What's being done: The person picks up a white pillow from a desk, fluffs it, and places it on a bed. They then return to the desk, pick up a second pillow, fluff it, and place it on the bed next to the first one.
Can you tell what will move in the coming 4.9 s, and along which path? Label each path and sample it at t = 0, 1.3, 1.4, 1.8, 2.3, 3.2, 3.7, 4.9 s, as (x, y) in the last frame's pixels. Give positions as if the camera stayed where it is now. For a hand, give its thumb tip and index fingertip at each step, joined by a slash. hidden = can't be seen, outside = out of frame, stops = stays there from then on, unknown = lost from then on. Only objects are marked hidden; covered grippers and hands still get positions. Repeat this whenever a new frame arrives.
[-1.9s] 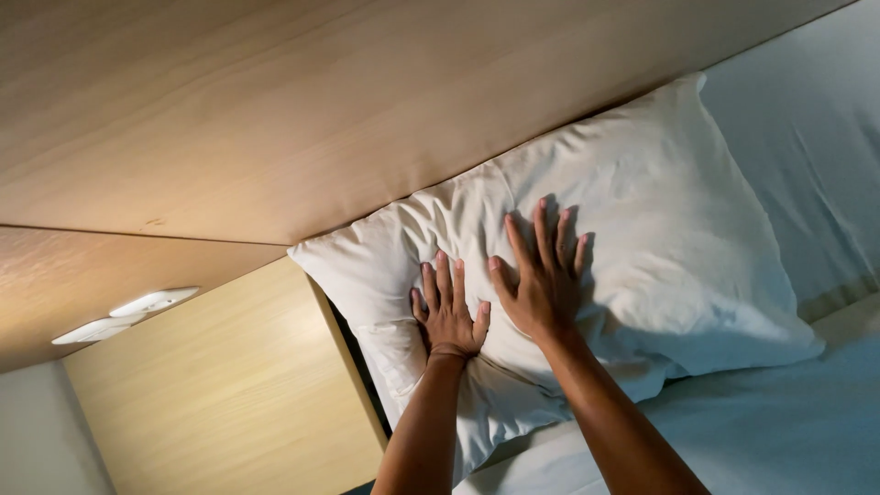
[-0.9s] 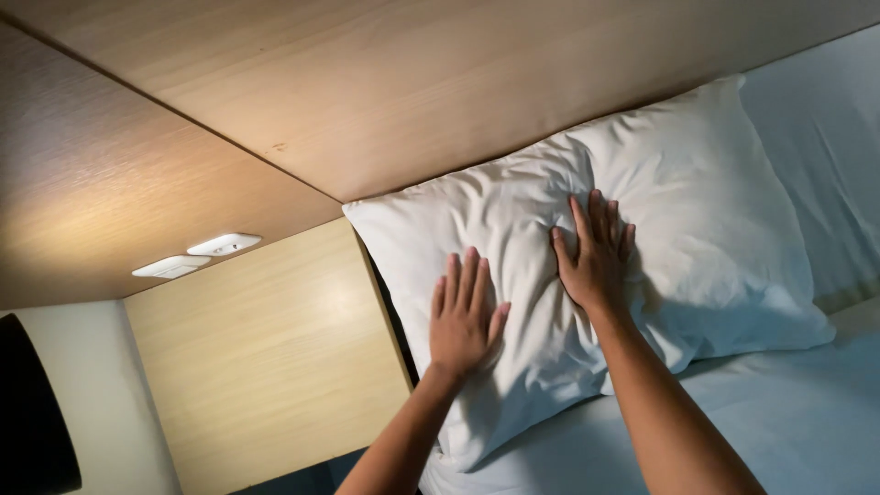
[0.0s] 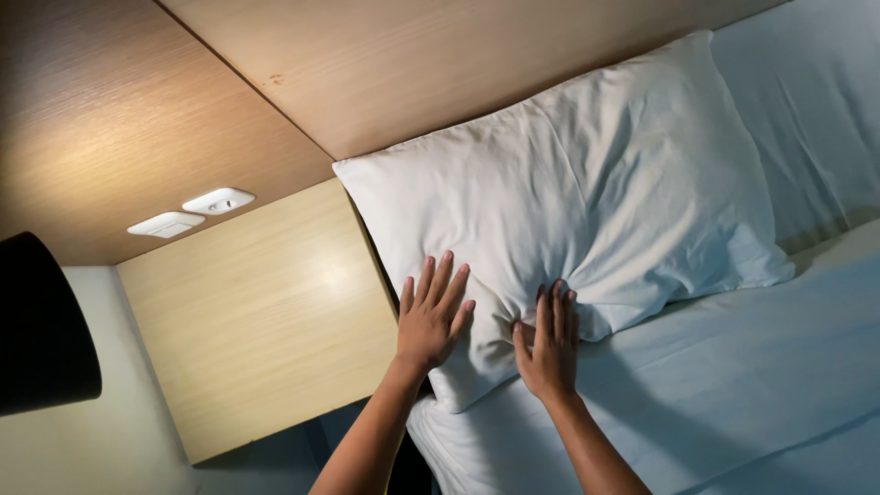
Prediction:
white pillow: (567, 213) (578, 199) (579, 197) (601, 192) (574, 247) (516, 319) (526, 329) (494, 307)
left hand: (472, 305)/(465, 266) (447, 379)/(448, 370) (446, 381)/(446, 378) (440, 379)/(439, 380) (498, 346)/(488, 314) (473, 346)/(462, 310) (475, 356)/(465, 320) (452, 344)/(442, 308)
right hand: (517, 326)/(546, 289) (455, 372)/(445, 326) (457, 380)/(443, 330) (471, 374)/(456, 341) (533, 344)/(539, 309) (565, 286)/(590, 254) (504, 289)/(507, 248) (525, 247)/(546, 207)

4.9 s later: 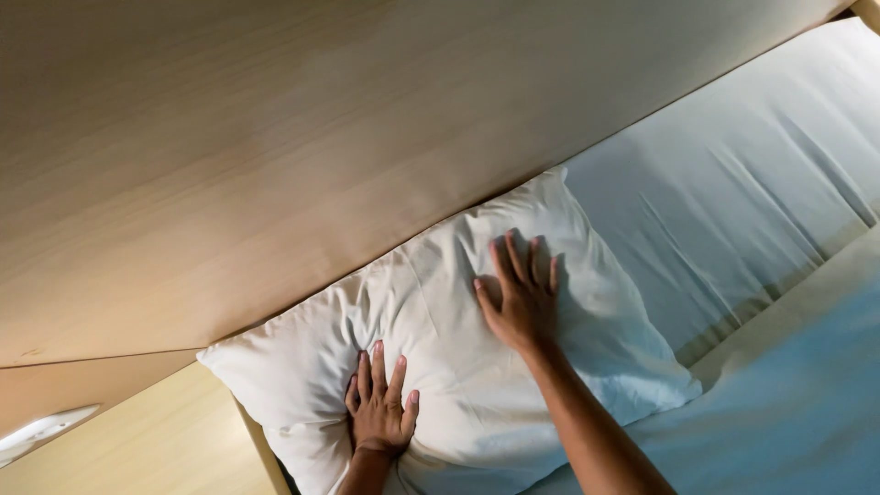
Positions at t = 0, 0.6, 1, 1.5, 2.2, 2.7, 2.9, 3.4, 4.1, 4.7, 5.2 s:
white pillow: (454, 351) (480, 315) (477, 305) (491, 296) (456, 300) (432, 337) (428, 338) (403, 322) (434, 315) (476, 301) (494, 305)
left hand: (416, 394)/(402, 355) (428, 358)/(414, 319) (369, 303)/(352, 269) (403, 310)/(385, 271) (426, 348)/(415, 309) (531, 392)/(539, 342) (587, 387)/(602, 337) (599, 372)/(617, 323) (604, 359)/(622, 323) (424, 409)/(421, 368) (429, 390)/(418, 352)
right hand: (478, 284)/(495, 240) (434, 314)/(441, 267) (451, 284)/(446, 251) (448, 283)/(454, 246) (513, 333)/(532, 292) (584, 365)/(602, 330) (640, 395)/(660, 363) (640, 387)/(668, 356) (611, 373)/(630, 341) (502, 380)/(509, 344) (455, 343)/(476, 300)

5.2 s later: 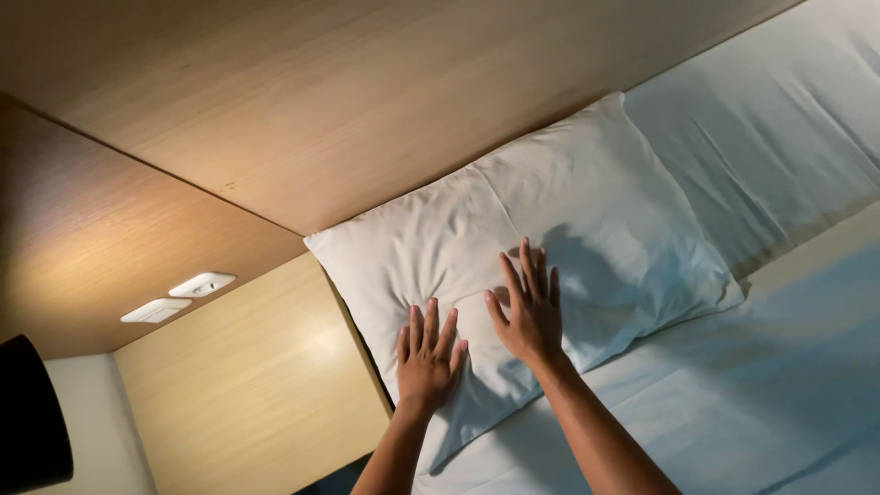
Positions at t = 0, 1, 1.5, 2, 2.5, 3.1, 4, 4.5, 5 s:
white pillow: (520, 268) (520, 226) (524, 228) (536, 253) (513, 350) stops
left hand: (464, 341)/(453, 306) (418, 241)/(389, 208) (453, 323)/(426, 271) (433, 399)/(423, 316) (396, 441)/(387, 354) outside/(362, 443) outside outside unknown
right hand: (489, 293)/(508, 251) (481, 248)/(497, 213) (459, 285)/(492, 235) (513, 384)/(530, 315) (614, 467)/(671, 394) outside unknown

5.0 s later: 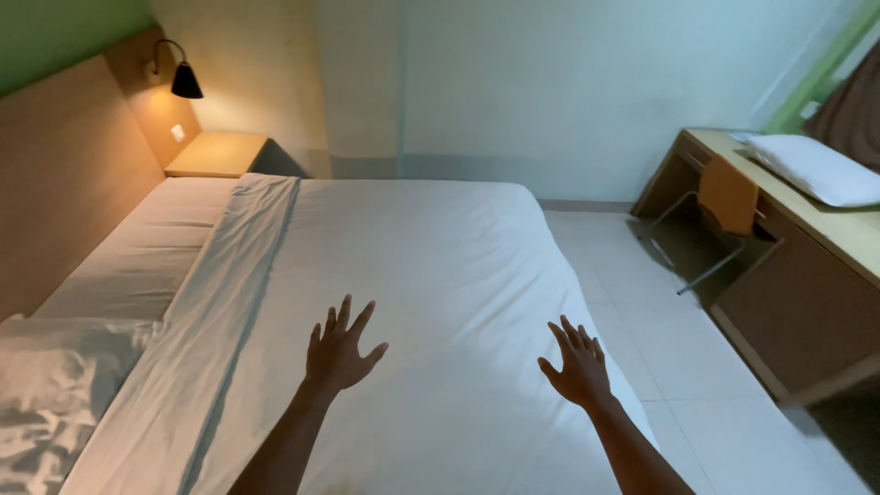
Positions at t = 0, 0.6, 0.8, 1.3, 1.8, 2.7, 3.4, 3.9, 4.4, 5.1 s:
left hand: (384, 347)/(371, 302) (520, 308)/(517, 270) (540, 300)/(539, 263) (591, 289)/(594, 254) (669, 291)/(670, 257) (740, 290)/(730, 256) (748, 254)/(730, 224) (762, 223)/(744, 197) (761, 181)/(744, 160) (731, 143)/(718, 128)
right hand: (541, 362)/(552, 325) (642, 365)/(664, 332) (665, 365)/(689, 334) (714, 366)/(745, 342) (814, 381)/(846, 357) outside (879, 280)/outside (854, 235)/(858, 212) (849, 188)/(848, 169) (812, 145)/(814, 130)

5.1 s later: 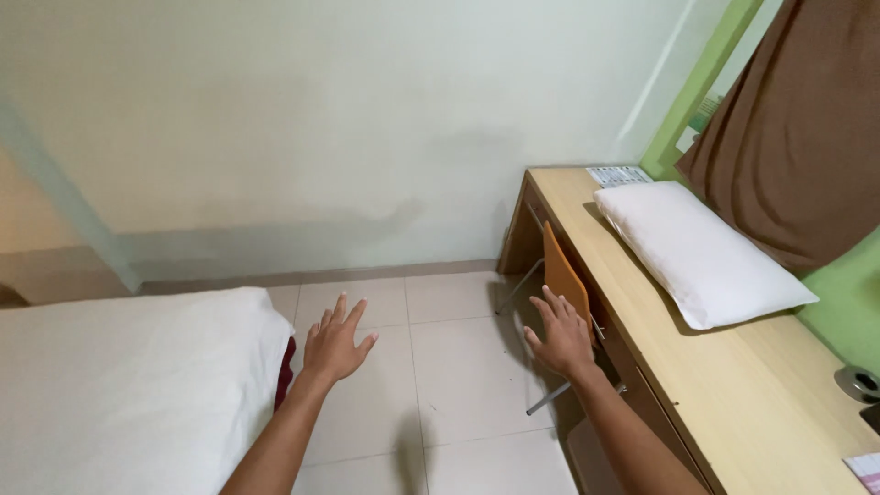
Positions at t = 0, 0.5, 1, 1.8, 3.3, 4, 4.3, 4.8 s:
white pillow: (697, 252) (697, 252) (697, 252) (697, 252) (697, 252) (697, 252) (697, 252) (648, 236)
left hand: (375, 337)/(363, 300) (433, 259)/(426, 230) (501, 211)/(497, 189) (574, 186)/(578, 174) (646, 207)/(660, 199) (644, 205)/(659, 196) (644, 205)/(658, 196) (636, 206)/(651, 196)
right hand: (526, 333)/(535, 299) (550, 269)/(562, 243) (601, 240)/(613, 220) (635, 230)/(654, 216) (648, 218)/(678, 211) (672, 196)/(697, 199) (670, 194)/(697, 198) (664, 198)/(685, 204)

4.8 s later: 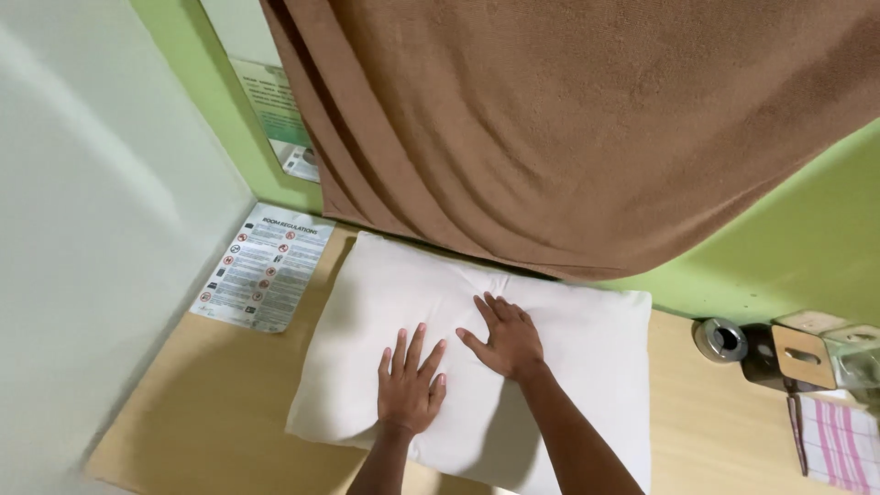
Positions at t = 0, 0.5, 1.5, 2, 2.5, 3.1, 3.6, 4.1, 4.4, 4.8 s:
white pillow: (474, 364) (476, 415) (488, 451) (479, 451) (478, 452) (481, 448) (477, 451) (476, 453) (476, 452) (481, 448)
left hand: (440, 377)/(441, 341) (449, 404)/(449, 367) (483, 380)/(472, 347) (472, 394)/(475, 369) (417, 403)/(406, 364) (451, 440)/(440, 395) (451, 438)/(442, 394) (451, 437)/(443, 392) (452, 436)/(444, 392) (456, 431)/(448, 386)
right hand: (462, 333)/(481, 296) (466, 394)/(491, 353) (548, 385)/(571, 365) (475, 424)/(496, 386) (472, 422)/(494, 385) (478, 470)/(493, 419) (540, 412)/(566, 386) (463, 460)/(466, 414) (542, 423)/(561, 391) (495, 459)/(518, 413)

